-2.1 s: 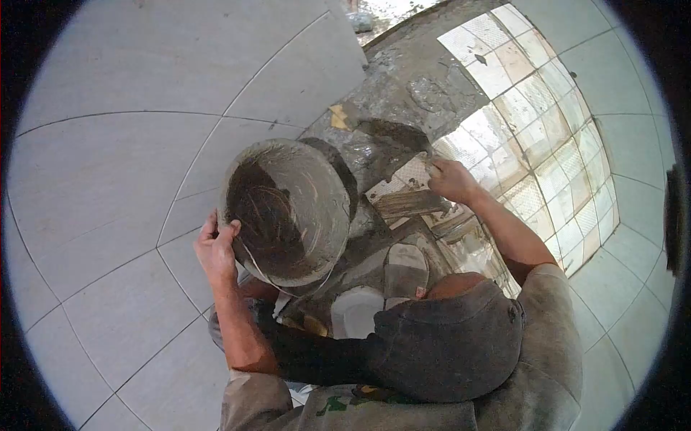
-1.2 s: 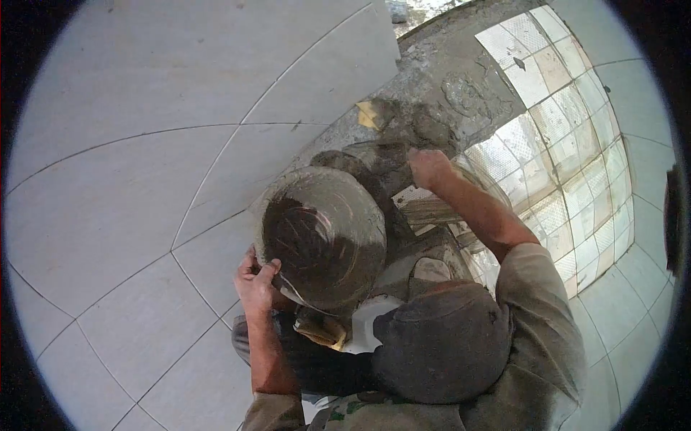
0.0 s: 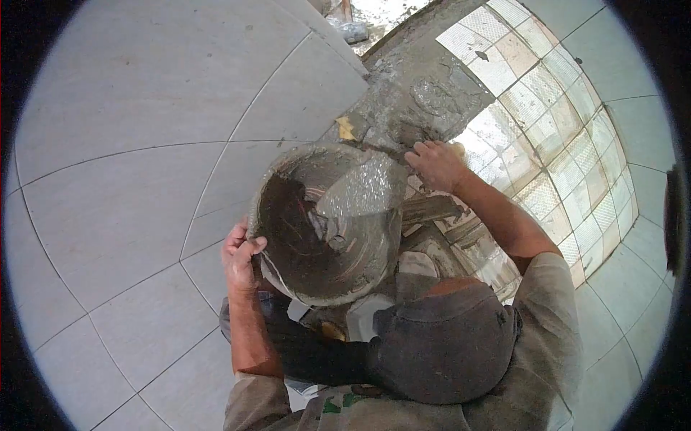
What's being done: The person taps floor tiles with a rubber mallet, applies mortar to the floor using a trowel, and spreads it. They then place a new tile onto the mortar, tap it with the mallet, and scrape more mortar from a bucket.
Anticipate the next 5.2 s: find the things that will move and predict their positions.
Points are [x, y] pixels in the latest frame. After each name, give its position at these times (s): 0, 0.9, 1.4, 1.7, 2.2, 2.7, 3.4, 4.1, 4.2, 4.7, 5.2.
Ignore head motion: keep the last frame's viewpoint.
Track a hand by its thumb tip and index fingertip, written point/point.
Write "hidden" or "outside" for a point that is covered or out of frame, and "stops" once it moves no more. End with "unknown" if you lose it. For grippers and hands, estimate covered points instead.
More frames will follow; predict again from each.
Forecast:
mortar-smeared bucket with wire handle: [326, 223] [282, 238] [300, 236] [286, 242] [298, 232] [280, 248] [286, 249] [289, 227] [290, 230] [286, 230] [288, 224]
trowel with pale wooden handle: [383, 178] [408, 138] [369, 175] [404, 142] [370, 149] [348, 189] [336, 231] [329, 242] [334, 249] [321, 283] [321, 219]
left hand: [258, 243]/[258, 216] [221, 262]/[220, 234] [245, 255]/[244, 224] [231, 256]/[229, 231] [252, 235]/[250, 213] [241, 231]/[241, 212] [253, 222]/[247, 204] [252, 212]/[240, 198] [253, 215]/[243, 201] [255, 239]/[240, 222] [238, 246]/[227, 238]
right hand: [421, 170]/[414, 160] [446, 158]/[439, 142] [413, 177]/[416, 167] [438, 158]/[444, 150] [406, 158]/[398, 144] [388, 200]/[385, 191] [369, 227]/[368, 222] [372, 248]/[378, 240] [379, 256]/[383, 246] [347, 298]/[361, 296] [374, 256]/[377, 236]

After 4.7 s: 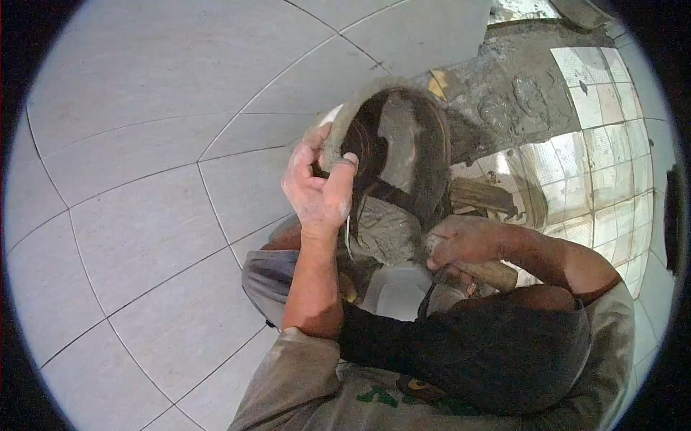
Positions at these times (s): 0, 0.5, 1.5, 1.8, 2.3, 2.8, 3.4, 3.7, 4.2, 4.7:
mortar-smeared bucket with wire handle: [391, 162] [374, 155] [363, 169] [389, 158] [452, 141] [535, 149] [551, 137] [581, 117] [543, 132] [545, 120]
trowel with pale wooden handle: [408, 239] [439, 165] [486, 133] [491, 130] [523, 195] [558, 171] [579, 166] [579, 166] [548, 130] [625, 154]
left hand: [345, 158]/[328, 130] [305, 160]/[289, 145] [304, 174]/[286, 157] [332, 163]/[315, 143] [403, 138]/[384, 131] [499, 136]/[482, 118] [523, 111]/[500, 91] [545, 94]/[527, 71] [518, 102]/[504, 83] [507, 108]/[497, 101]
right hand: [432, 266]/[444, 268] [485, 231]/[486, 209] [515, 172]/[516, 161] [512, 173]/[516, 161] [546, 209]/[548, 189] [574, 218]/[578, 213] [549, 242]/[565, 215] [589, 231]/[601, 211] [543, 148]/[538, 143] [542, 145]/[539, 139]

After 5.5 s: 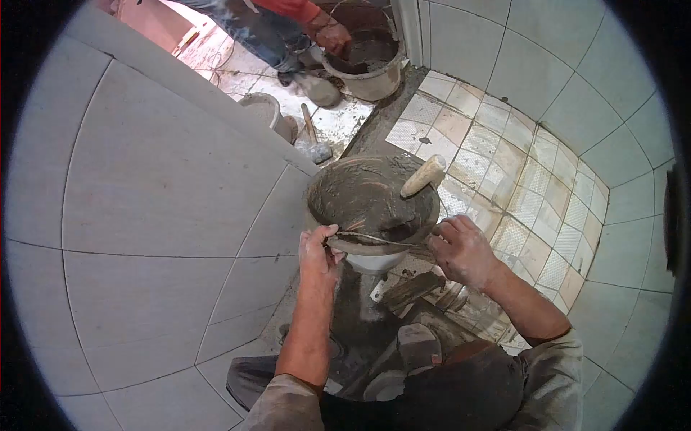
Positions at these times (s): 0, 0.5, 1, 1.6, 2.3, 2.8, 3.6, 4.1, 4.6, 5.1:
mortar-smeared bucket with wire handle: [374, 209] [399, 218] [431, 194] [446, 145] [327, 66] stops
bucket of thick mortar with wire handle: [365, 56] [365, 56] [365, 56] [365, 56] [365, 56] [365, 56] [465, 197] [582, 278] [595, 315] [583, 287]
left hand: [333, 228]/[321, 229] [342, 221]/[337, 224] [282, 262]/[287, 262] [292, 273]/[294, 276] [308, 281]/[312, 284] [299, 278]/[303, 281] [311, 282]/[313, 284] [362, 237]/[360, 239] [413, 220]/[412, 223] [394, 219]/[393, 224]
right hand: [439, 257]/[434, 243] [436, 224]/[445, 214] [398, 159]/[416, 154] [435, 72]/[441, 74] [402, 86]/[394, 63] [372, 86]/[382, 69] [501, 104]/[501, 124] [657, 259]/[644, 274] unknown

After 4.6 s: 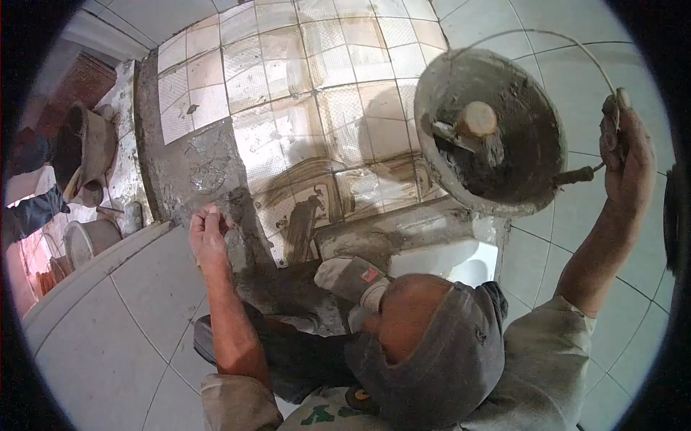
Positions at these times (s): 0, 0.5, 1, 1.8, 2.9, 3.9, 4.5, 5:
bucket of thick mortar with wire handle: [489, 131] [444, 109] [419, 101] [217, 110] [141, 146] [95, 168] stops
trowel with brown wooden handle: [466, 127] [466, 127] [466, 127] [466, 127] [466, 127] [466, 127] [82, 184] [95, 168]
left hand: [211, 208]/[215, 211] [202, 222]/[207, 224] [151, 269]/[157, 264] [121, 371]/[129, 352] [124, 376]/[126, 345] [130, 366]/[124, 339] [135, 361]/[122, 339] [124, 356]/[122, 332]
right hand: [623, 100]/[608, 107] [573, 78]/[561, 93] [537, 35]/[528, 46] [162, 40]/[186, 45] [63, 143]/[78, 137] [45, 166]/[50, 144] [65, 177]/[75, 169] [120, 114]/[119, 130]

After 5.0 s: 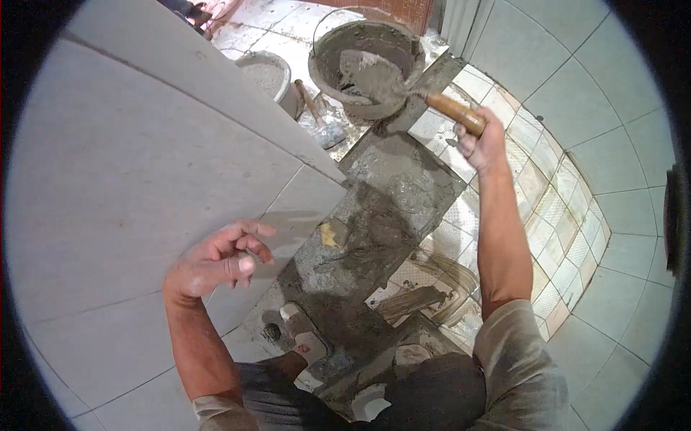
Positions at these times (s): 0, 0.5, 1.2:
trowel with brown wooden handle: [399, 87] [378, 103] [385, 153]
left hand: [252, 267]/[267, 236] [175, 283]/[207, 248] [194, 290]/[222, 246]
right hand: [476, 108]/[456, 109] [402, 167]/[413, 148] [405, 204]/[417, 197]

